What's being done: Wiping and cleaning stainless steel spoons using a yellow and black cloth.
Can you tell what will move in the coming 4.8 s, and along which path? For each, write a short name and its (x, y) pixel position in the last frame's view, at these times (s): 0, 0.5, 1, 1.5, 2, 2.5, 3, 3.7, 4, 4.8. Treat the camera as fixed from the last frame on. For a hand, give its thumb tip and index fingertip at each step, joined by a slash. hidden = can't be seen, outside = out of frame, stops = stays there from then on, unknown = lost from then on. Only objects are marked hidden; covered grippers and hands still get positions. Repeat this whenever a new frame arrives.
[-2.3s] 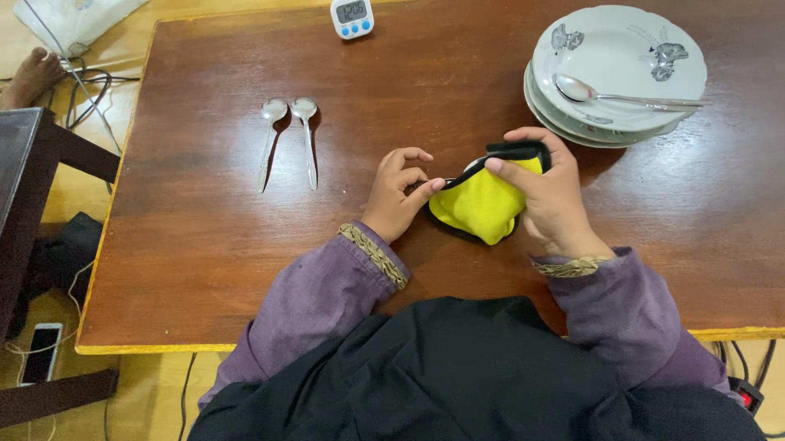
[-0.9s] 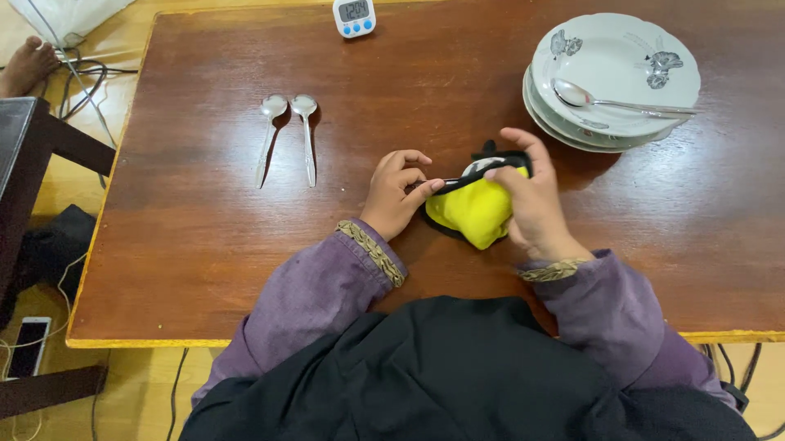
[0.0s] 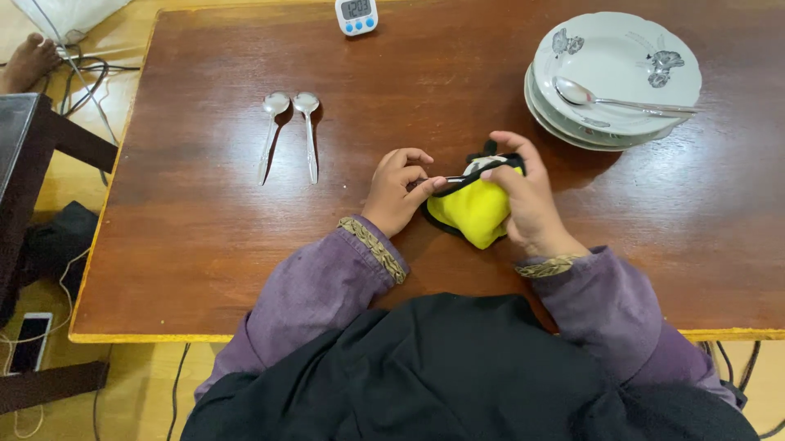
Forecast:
yellow cloth with black trim: (473, 203) (475, 203) (475, 205) (475, 206) (486, 194) (487, 196) (488, 197) (487, 202) (478, 215) (480, 217)
right hand: (487, 175)/(495, 136) (492, 171)/(497, 137) (488, 173)/(495, 142) (488, 172)/(494, 141) (498, 157)/(510, 131) (491, 163)/(506, 134) (492, 169)/(505, 136) (482, 183)/(494, 155) (467, 200)/(477, 173) (466, 200)/(476, 169)

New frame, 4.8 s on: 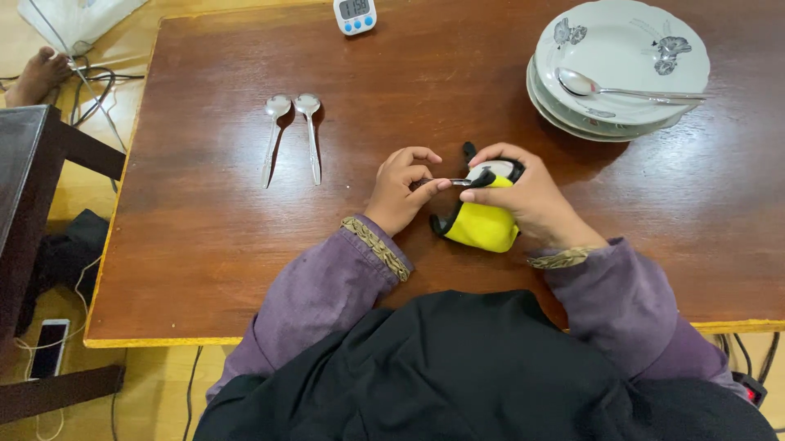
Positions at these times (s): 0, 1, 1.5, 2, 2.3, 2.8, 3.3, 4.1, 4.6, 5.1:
yellow cloth with black trim: (483, 212) (490, 186) (489, 186) (481, 193) (488, 187) (477, 194) (474, 198) (474, 200) (481, 194) (489, 189)
right hand: (469, 196)/(478, 164) (500, 154)/(514, 126) (501, 151)/(516, 127) (489, 162)/(503, 137) (497, 154)/(514, 129) (488, 161)/(500, 137) (483, 167)/(495, 142) (480, 168)/(490, 142) (484, 165)/(497, 140) (495, 156)/(510, 133)

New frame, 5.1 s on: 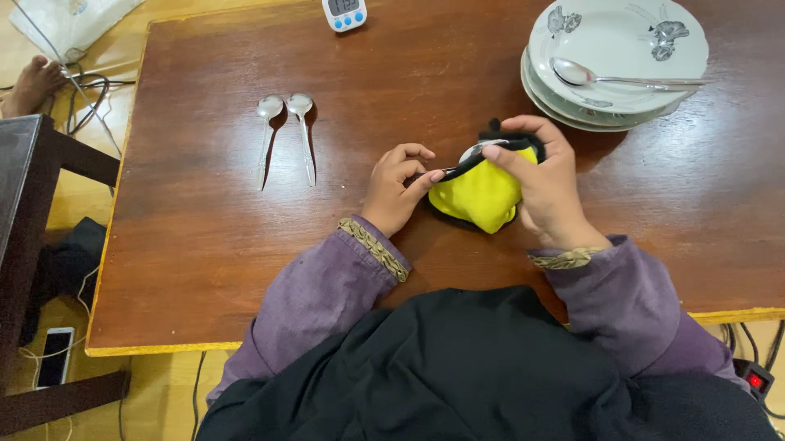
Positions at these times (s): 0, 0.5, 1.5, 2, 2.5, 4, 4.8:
yellow cloth with black trim: (483, 186) (474, 194) (472, 193) (484, 187) (487, 183) (459, 204) (485, 185)
long stainless steel spoon: (450, 169) (450, 171) (450, 168) (452, 167) (452, 170) (472, 172) (414, 131)
left hand: (440, 176)/(426, 183) (438, 176)/(427, 182) (439, 176)/(429, 183) (440, 176)/(432, 181) (436, 170)/(435, 177) (433, 190)/(448, 146) (411, 154)/(426, 161)
right hand: (488, 153)/(503, 129) (474, 167)/(487, 138) (473, 167)/(486, 142) (490, 153)/(507, 128) (492, 151)/(510, 125) (441, 197)/(447, 180) (491, 152)/(499, 144)

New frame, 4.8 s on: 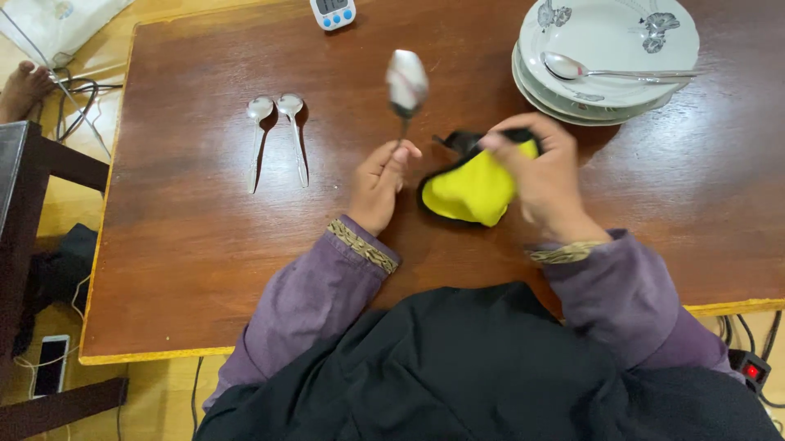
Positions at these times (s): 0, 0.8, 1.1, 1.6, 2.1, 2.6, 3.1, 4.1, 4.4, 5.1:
yellow cloth with black trim: (476, 181) (477, 175) (488, 168) (503, 150) (471, 176) (453, 190) (457, 190) (469, 176) (503, 145) (480, 174)
long stainless steel spoon: (404, 129) (450, 171) (449, 168) (464, 148) (476, 148) (473, 153) (483, 147) (486, 139) (484, 136) (448, 168)
left hand: (401, 152)/(417, 159) (436, 185)/(443, 191) (432, 182)/(434, 183) (422, 167)/(418, 171) (427, 174)/(423, 178) (430, 184)/(437, 174) (429, 192)/(435, 179) (424, 186)/(429, 183) (414, 175)/(415, 173) (429, 180)/(422, 197)
right hand: (481, 148)/(489, 139) (490, 162)/(493, 109) (511, 132)/(526, 98) (534, 119)/(565, 81) (486, 149)/(510, 110) (452, 170)/(461, 132) (460, 163)/(471, 127) (491, 138)/(500, 107) (545, 104)/(564, 72) (503, 131)/(516, 93)

